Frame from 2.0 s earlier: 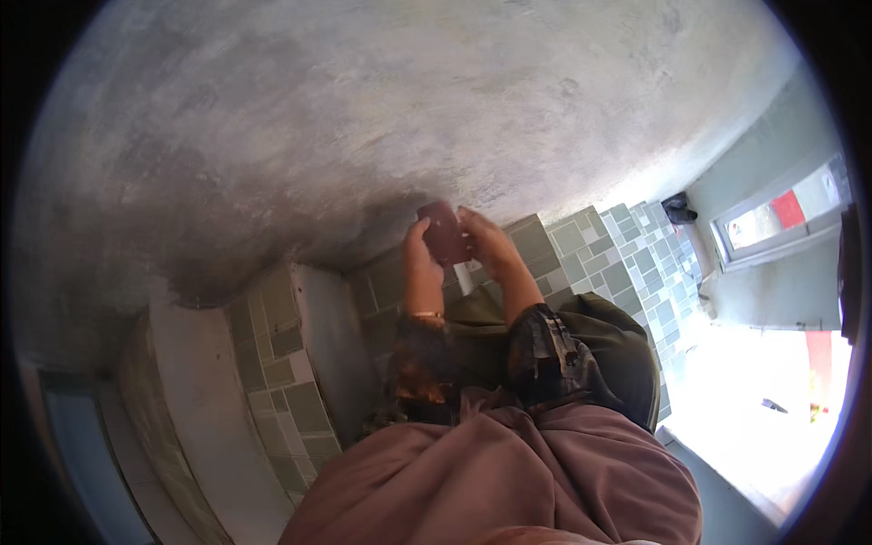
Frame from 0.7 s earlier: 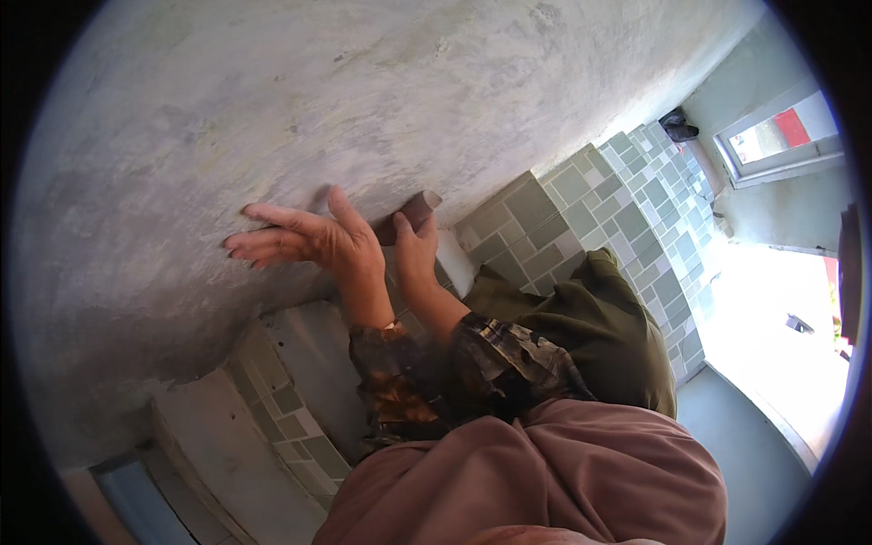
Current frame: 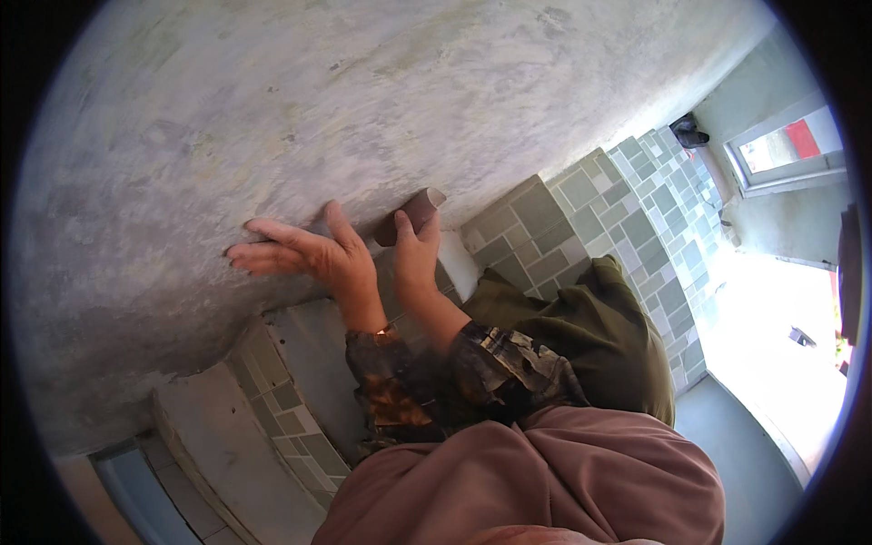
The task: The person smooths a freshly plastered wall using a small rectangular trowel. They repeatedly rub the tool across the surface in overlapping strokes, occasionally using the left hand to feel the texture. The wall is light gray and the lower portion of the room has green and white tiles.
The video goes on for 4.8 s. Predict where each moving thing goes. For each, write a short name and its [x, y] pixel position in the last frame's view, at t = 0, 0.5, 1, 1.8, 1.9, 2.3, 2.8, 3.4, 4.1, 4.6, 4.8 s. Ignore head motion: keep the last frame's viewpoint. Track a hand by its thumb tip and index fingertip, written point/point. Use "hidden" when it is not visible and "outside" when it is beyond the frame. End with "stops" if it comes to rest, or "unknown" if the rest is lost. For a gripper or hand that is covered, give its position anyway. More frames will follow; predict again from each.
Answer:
brown sandpaper sheet with pale backing: [410, 217] [428, 214] [419, 207] [415, 200] [421, 201] [449, 202] [446, 196] [452, 197] [468, 190] [436, 201] [450, 202]
left hand: [335, 200]/[247, 225] [321, 219]/[241, 251] [321, 227]/[245, 262] stops
right hand: [403, 210]/[414, 199] [418, 206]/[431, 193] [412, 200]/[429, 185] [402, 201]/[422, 181] [415, 199]/[432, 183] [435, 192]/[461, 183] [440, 192]/[460, 180] [443, 186]/[462, 176] [459, 185]/[477, 175] [430, 195]/[456, 180] [440, 197]/[467, 186]

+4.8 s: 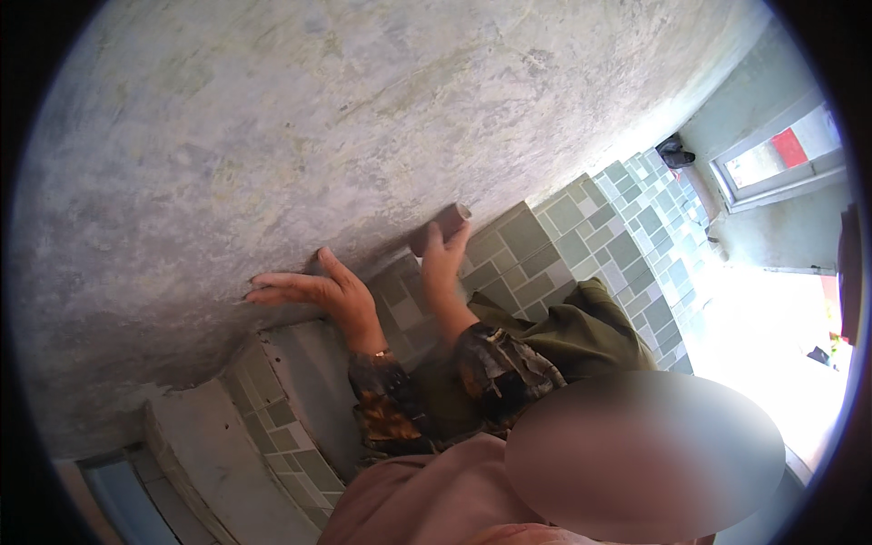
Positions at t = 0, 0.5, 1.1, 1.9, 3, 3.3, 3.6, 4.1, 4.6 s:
brown sandpaper sheet with pale backing: [440, 229] [430, 221] [432, 235] [421, 207] [189, 119] [196, 138] [153, 133] [362, 10] outside
left hand: [324, 247]/[255, 280] [339, 239]/[255, 278] [356, 236]/[253, 280] [370, 228]/[276, 264] unknown
right hand: [431, 225]/[456, 213] [418, 222]/[440, 203] [426, 227]/[443, 217] [409, 211]/[426, 190] [229, 119]/[152, 144] [226, 135]/[165, 151] [196, 159]/[147, 171] [367, 29]/outside outside

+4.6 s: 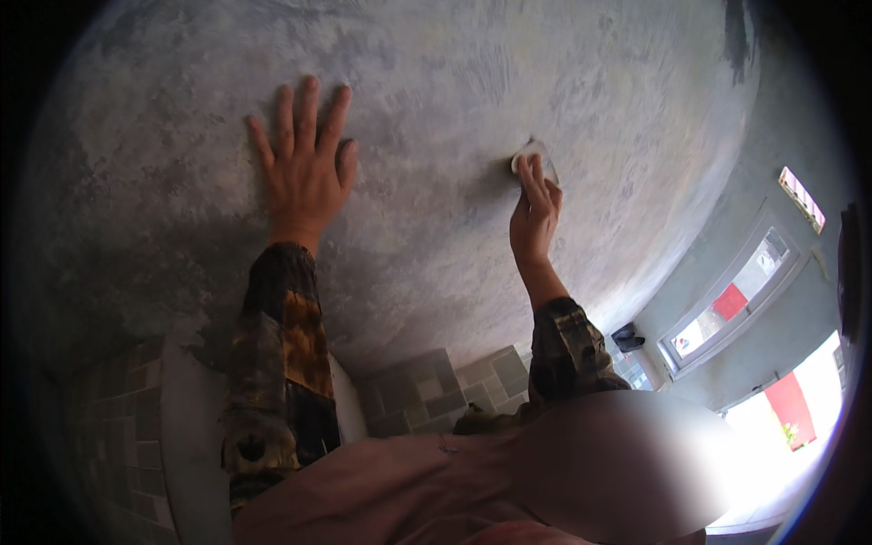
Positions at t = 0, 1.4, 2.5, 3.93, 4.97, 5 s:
brown sandpaper sheet with pale backing: [534, 165] [401, 220] [368, 261] [352, 262] [346, 213] [349, 220]
right hand: [524, 195]/[518, 167] [408, 241]/[374, 229] [372, 266]/[336, 257] [362, 282]/[328, 272] [359, 246]/[327, 234] [360, 247]/[328, 236]

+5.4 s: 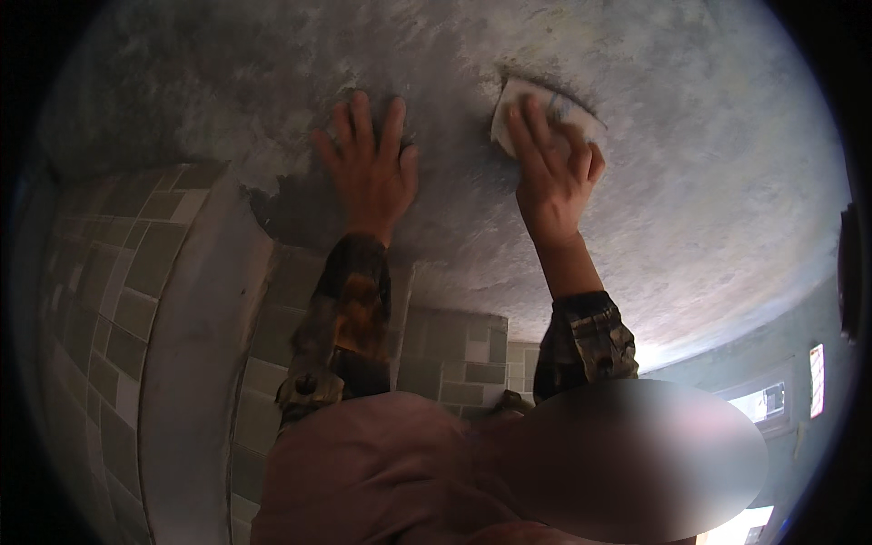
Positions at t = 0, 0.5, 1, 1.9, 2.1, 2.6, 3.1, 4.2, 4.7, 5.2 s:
brown sandpaper sheet with pale backing: [544, 120] [495, 195] [482, 235] [470, 255] [451, 254] [442, 255] [447, 259] [480, 279] [504, 269] [515, 270]
left hand: [412, 144]/[398, 102] [412, 142]/[399, 98] [415, 142]/[401, 97] [421, 143]/[404, 95] [422, 142]/[408, 94] [428, 142]/[409, 94] [427, 142]/[408, 93] [426, 142]/[411, 93] [517, 203]/[547, 177] [523, 200]/[553, 177]
right hand: [537, 157]/[515, 125] [492, 220]/[471, 194] [481, 254]/[461, 233] [476, 277]/[463, 259] [463, 279]/[449, 261] [453, 279]/[438, 262] [457, 283]/[442, 264] [487, 301]/[475, 283] [507, 292]/[497, 269] [514, 288]/[504, 269]

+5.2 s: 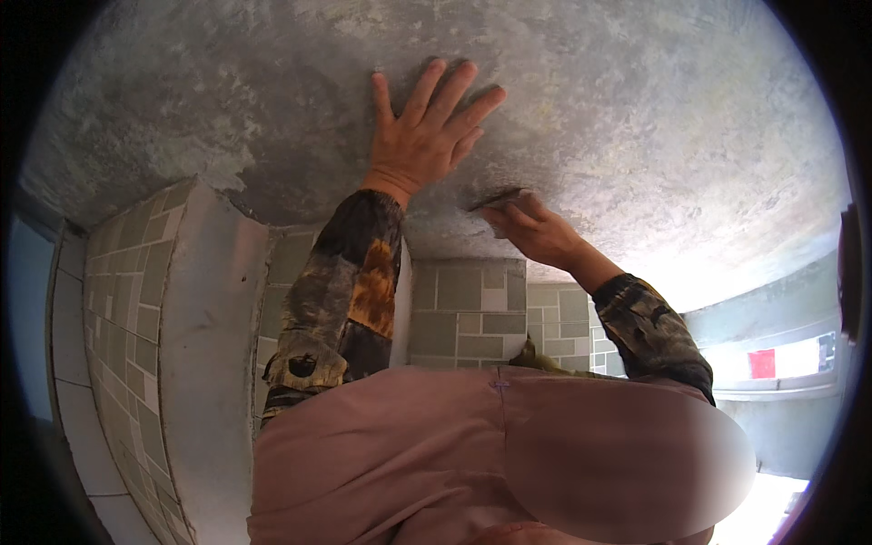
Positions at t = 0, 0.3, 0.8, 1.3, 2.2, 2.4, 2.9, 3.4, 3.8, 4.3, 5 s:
brown sandpaper sheet with pale backing: [499, 208] [480, 210] [470, 227] [466, 230] [458, 233] [454, 234] [457, 241] [451, 243] [461, 243] [435, 244] [448, 255]
right hand: [504, 228]/[484, 209] [489, 233]/[470, 212] [489, 247]/[470, 228] [475, 252]/[461, 236] [474, 255]/[464, 242] [465, 253]/[457, 241] [468, 262]/[464, 253] [455, 259]/[446, 250] [468, 266]/[462, 259] [442, 269]/[425, 249] [449, 273]/[440, 265]

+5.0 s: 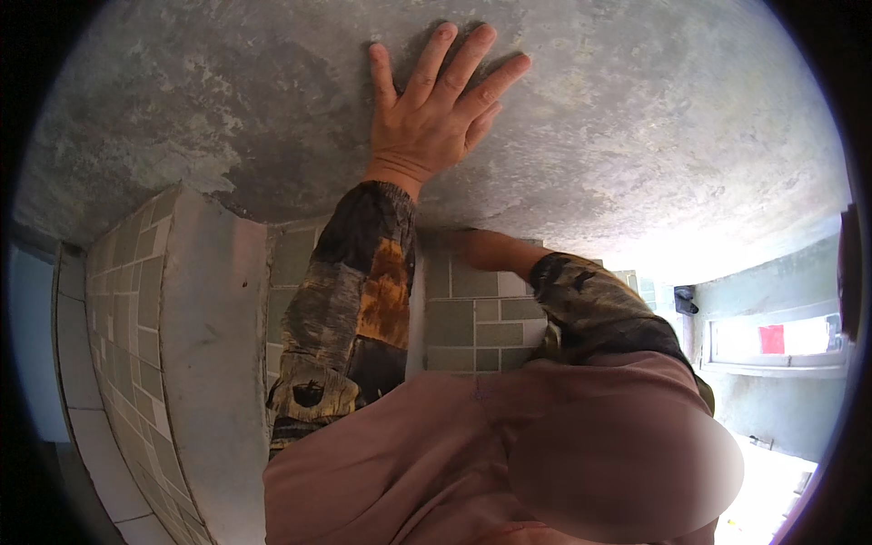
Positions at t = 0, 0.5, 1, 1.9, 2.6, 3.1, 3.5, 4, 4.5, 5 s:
brown sandpaper sheet with pale backing: [459, 238] [482, 234] [482, 234] [516, 234] [566, 103] [659, 78] [657, 89] [631, 131] [654, 143] [662, 137]
left hand: [493, 103]/[516, 65] [491, 102]/[514, 64] [490, 100]/[514, 62] [490, 98]/[507, 56] [481, 94]/[500, 47] [630, 22]/outside [608, 22]/outside [565, 154]/[529, 115] [567, 153]/[537, 114] [584, 156]/[570, 116]
right hand: [462, 258]/[451, 250] [486, 255]/[484, 253] [484, 258]/[483, 258] [513, 256]/[505, 247] [566, 139]/[546, 111] [650, 110]/[641, 66] [648, 115]/[646, 70] [633, 142]/[621, 103] [650, 158]/[633, 130] [648, 165]/[642, 136]

